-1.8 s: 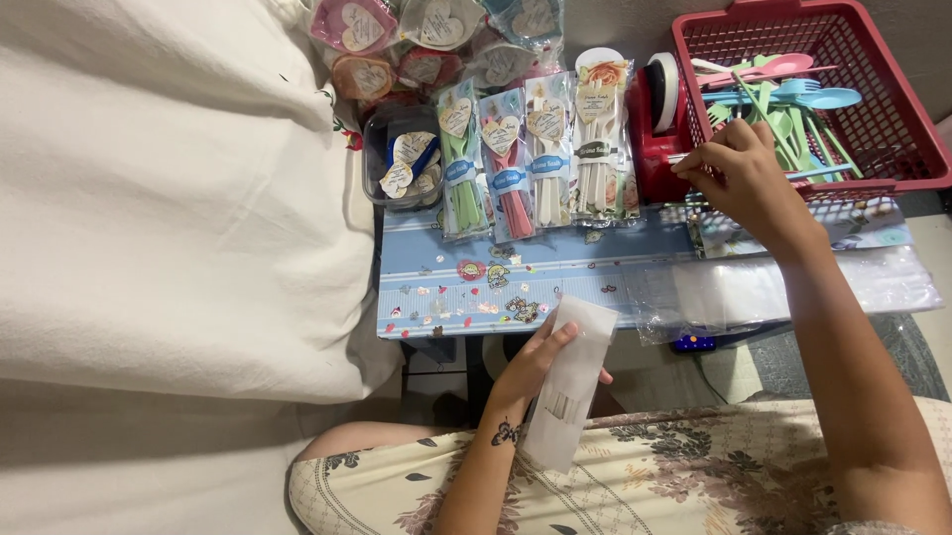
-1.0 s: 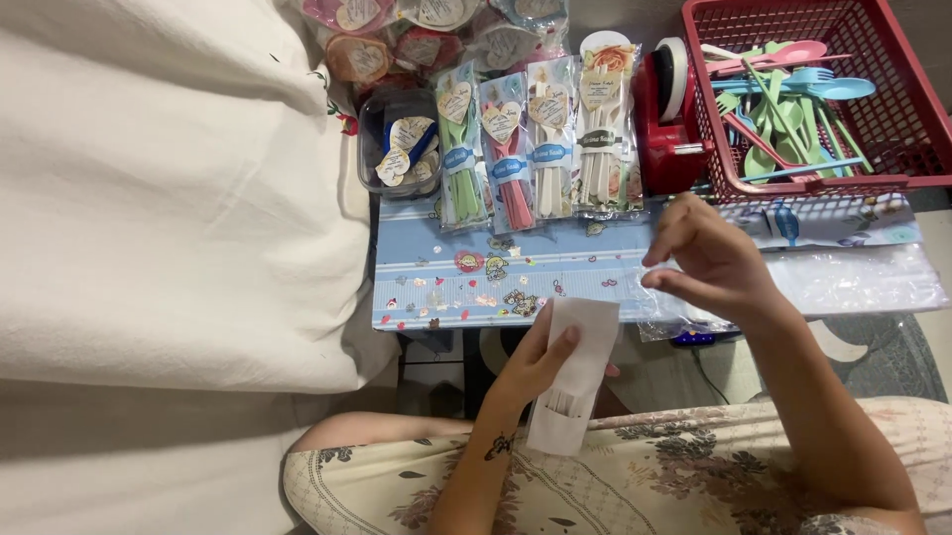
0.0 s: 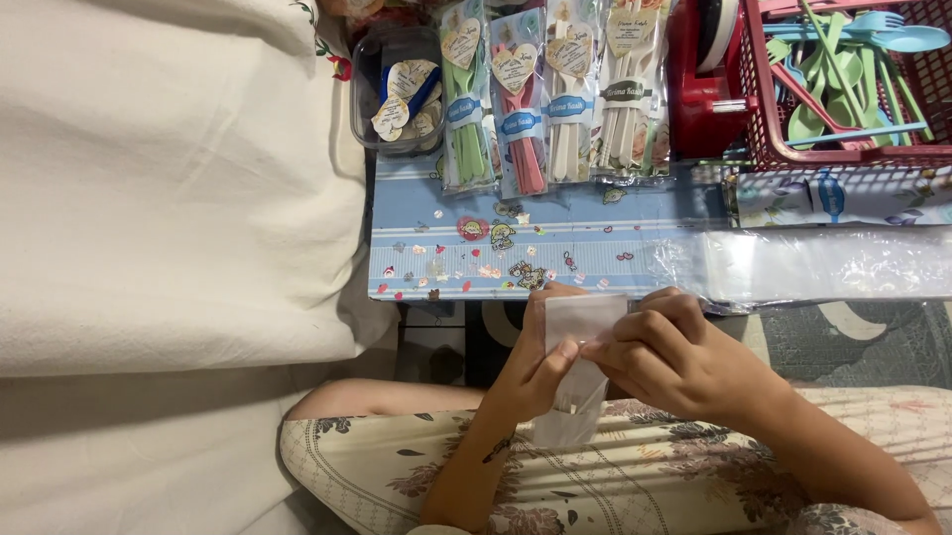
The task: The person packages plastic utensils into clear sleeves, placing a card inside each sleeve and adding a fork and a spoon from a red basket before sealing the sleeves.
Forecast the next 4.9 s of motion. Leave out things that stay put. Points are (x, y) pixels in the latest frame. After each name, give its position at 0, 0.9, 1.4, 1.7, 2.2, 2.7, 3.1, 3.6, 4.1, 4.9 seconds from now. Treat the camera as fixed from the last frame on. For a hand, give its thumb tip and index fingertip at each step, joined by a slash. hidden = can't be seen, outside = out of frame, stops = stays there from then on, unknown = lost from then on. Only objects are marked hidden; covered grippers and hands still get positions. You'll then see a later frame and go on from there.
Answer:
white utensil packet with rose card: (576, 372) (568, 366) (557, 358) (562, 360) (530, 348) (527, 304) (520, 268) (524, 275) (540, 109) (516, 85)
left hand: (570, 337)/(586, 301) (566, 319)/(573, 291) (536, 310)/(511, 263) (542, 307)/(511, 270) (506, 283)/(547, 273) (497, 284)/(501, 247) (577, 298)/(578, 246) (533, 290)/(549, 247) (473, 256)/(477, 222) (485, 259)/(483, 230)
right hand: (596, 362)/(593, 337) (607, 358)/(590, 332) (592, 373)/(563, 306) (587, 361)/(563, 302) (583, 419)/(590, 397) (594, 399)/(603, 392) (592, 373)/(596, 348) (596, 352)/(599, 345) (573, 194)/(570, 186) (554, 182)/(546, 136)

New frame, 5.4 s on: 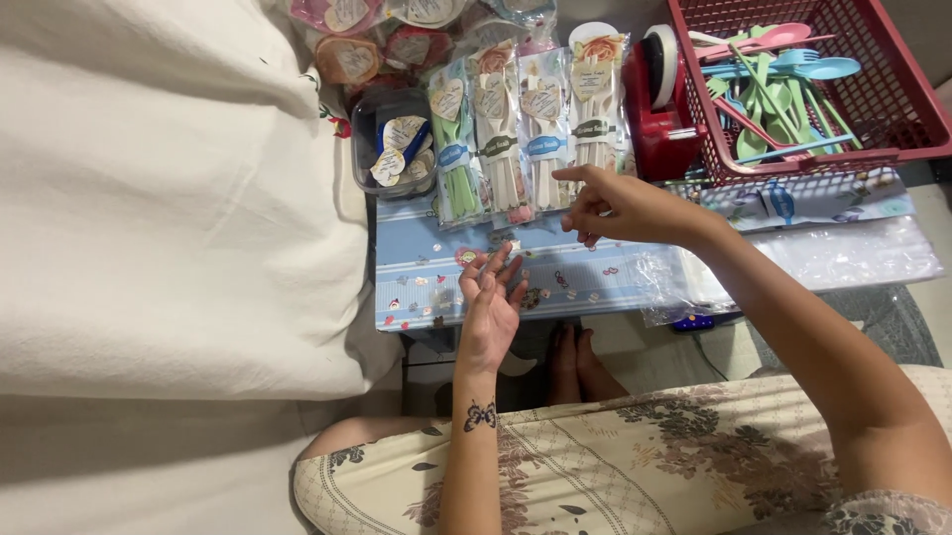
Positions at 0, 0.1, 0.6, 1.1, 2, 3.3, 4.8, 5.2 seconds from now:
clear plastic sleeve: hidden hidden hidden hidden (784, 254) (629, 344) (534, 315) (551, 335)
left hand: (491, 279)/(484, 258) (489, 279)/(483, 259) (500, 281)/(492, 258) (608, 306)/(603, 280) (657, 323)/(657, 301) (588, 301)/(665, 323) (524, 281)/(555, 269) (566, 304)/(572, 303)
right hand: (571, 225)/(558, 178) (587, 227)/(573, 180) (859, 120)/(860, 51) (732, 254)/(711, 223) (693, 313)/(685, 280) (661, 379)/(649, 374) (595, 355)/(584, 358) (592, 385)/(578, 365)

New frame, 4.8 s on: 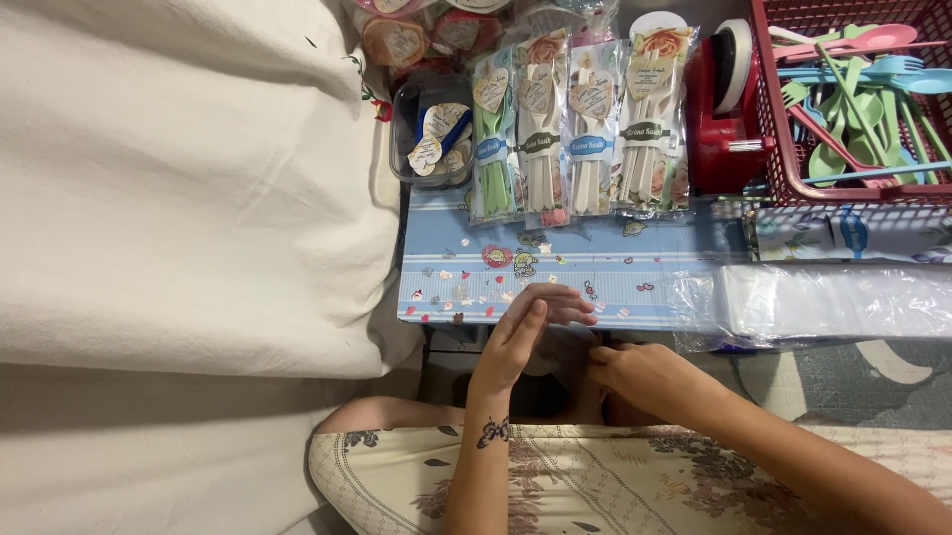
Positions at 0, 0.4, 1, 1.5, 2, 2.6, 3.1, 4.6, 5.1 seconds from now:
clear plastic sleeve: (553, 330) (568, 355) (605, 360) (603, 378) (611, 370) (612, 378) (505, 301) (545, 326) (546, 320)
left hand: (542, 300)/(577, 290) (584, 329)/(591, 328) (639, 385)/(625, 370) (632, 362)/(608, 368) (631, 361)/(593, 364) (623, 363)/(626, 362) (517, 303)/(525, 287) (587, 324)/(576, 336) (589, 324)/(579, 334)
right hand: (615, 376)/(603, 377) (606, 410)/(595, 386) (625, 366)/(639, 341) (652, 356)/(658, 343) (657, 363)/(653, 346) (664, 362)/(627, 351) (752, 265)/(727, 229) (868, 281)/(864, 228) (858, 273)/(834, 236)

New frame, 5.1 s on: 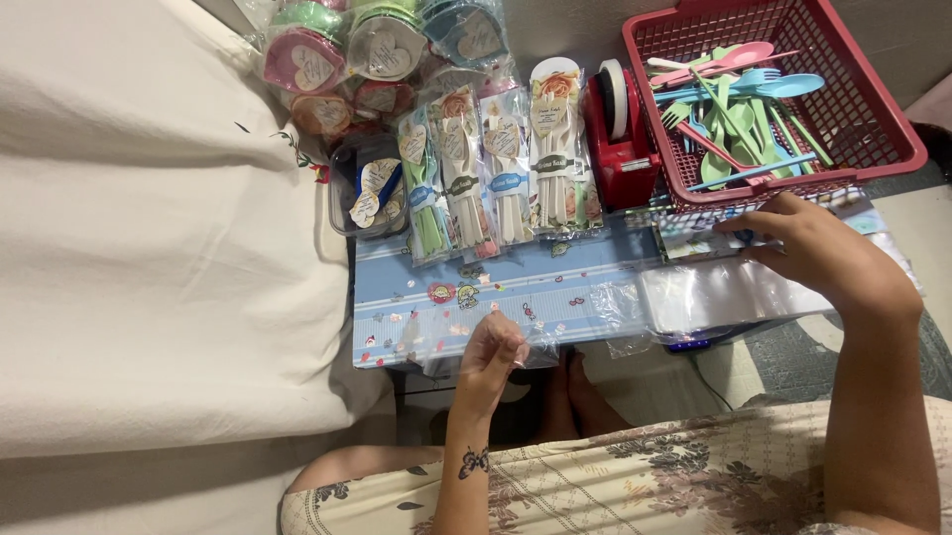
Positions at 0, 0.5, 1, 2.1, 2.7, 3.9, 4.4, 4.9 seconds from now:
clear plastic sleeve: (476, 342) (472, 343) (459, 333) (443, 333) (454, 336) (458, 335) (454, 336) (433, 338)
blue floral card: (766, 230) (772, 226) (697, 283) (601, 307) (577, 327) (546, 324) (537, 325) (521, 334)
left hand: (514, 339)/(507, 350) (510, 339)/(503, 349) (492, 335)/(493, 347) (507, 338)/(515, 344) (532, 345)/(539, 350) (531, 340)/(530, 355) (526, 340)/(520, 352) (507, 336)/(504, 345)
right hand: (752, 257)/(726, 227) (761, 238)/(757, 216) (714, 313)/(722, 306) (629, 353)/(610, 348) (602, 377)/(572, 368) (657, 301)/(647, 294) (646, 291)/(641, 280) (596, 357)/(551, 309)

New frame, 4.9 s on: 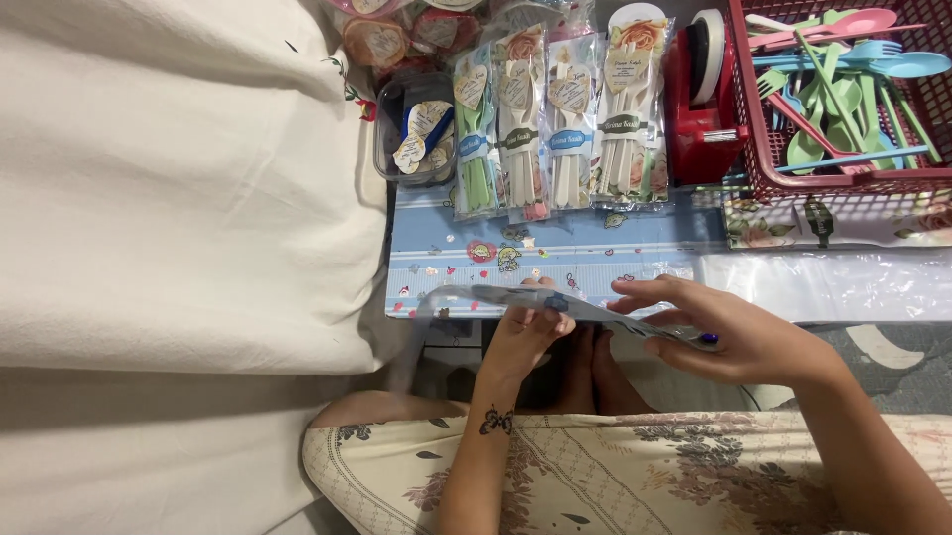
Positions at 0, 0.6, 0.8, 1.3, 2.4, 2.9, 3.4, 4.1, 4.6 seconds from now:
clear plastic sleeve: (476, 300) (492, 297) (491, 294) (502, 302) (530, 303) (527, 309) (531, 313) (577, 306) (563, 305)
blue floral card: (592, 311) (559, 314) (558, 313) (546, 317) (532, 304) (525, 309) (523, 312) (565, 306) (548, 304)
left hand: (554, 308)/(550, 317) (500, 322)/(533, 269) (529, 334)/(558, 286) (590, 355)/(608, 305) (569, 307)/(584, 281) (576, 313)/(591, 281) (563, 308)/(568, 279) (513, 326)/(520, 292) (484, 317)/(511, 282)
right hand: (656, 344)/(615, 287) (616, 374)/(571, 344) (619, 361)/(566, 338) (600, 352)/(580, 337) (629, 325)/(652, 317) (618, 311)/(628, 308) (634, 311)/(639, 301) (744, 301)/(728, 311) (875, 105)/(842, 92)

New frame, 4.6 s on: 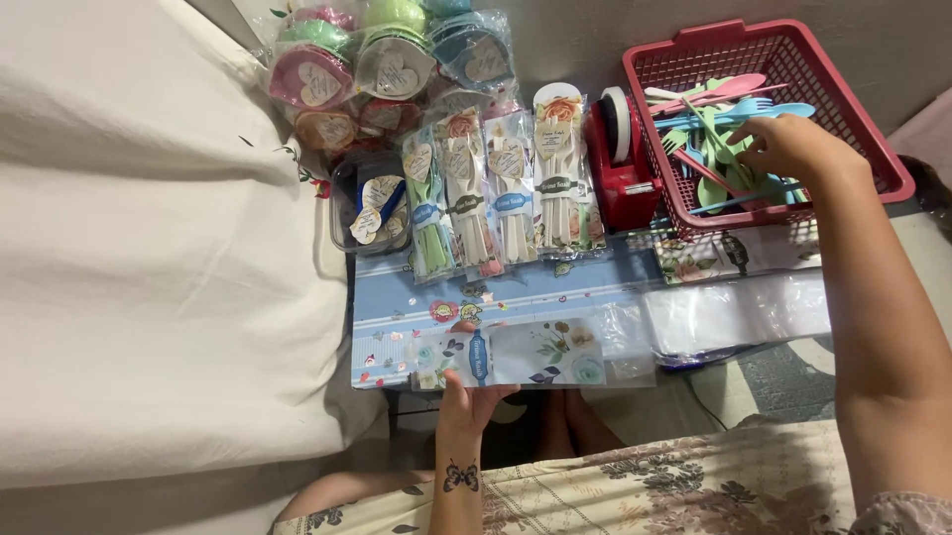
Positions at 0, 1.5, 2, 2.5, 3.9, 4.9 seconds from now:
clear plastic sleeve: (524, 354) (498, 347) (506, 347) (521, 341) (510, 335) (527, 347)
blue floral card: (509, 354) (478, 348) (489, 349) (506, 346) (496, 336) (517, 349)
green plastic spoon: hidden (761, 276) (729, 284) (582, 325) (518, 331) (502, 361)
left hand: (449, 374)/(472, 336) (417, 384)/(433, 337) (432, 382)/(445, 334) (492, 381)/(472, 336) (453, 351)/(460, 316) (479, 354)/(490, 314)
right hand: (759, 152)/(733, 143) (854, 268)/(834, 254) (814, 279)/(798, 259) (646, 317)/(640, 293) (636, 309)/(598, 306) (596, 355)/(560, 346)

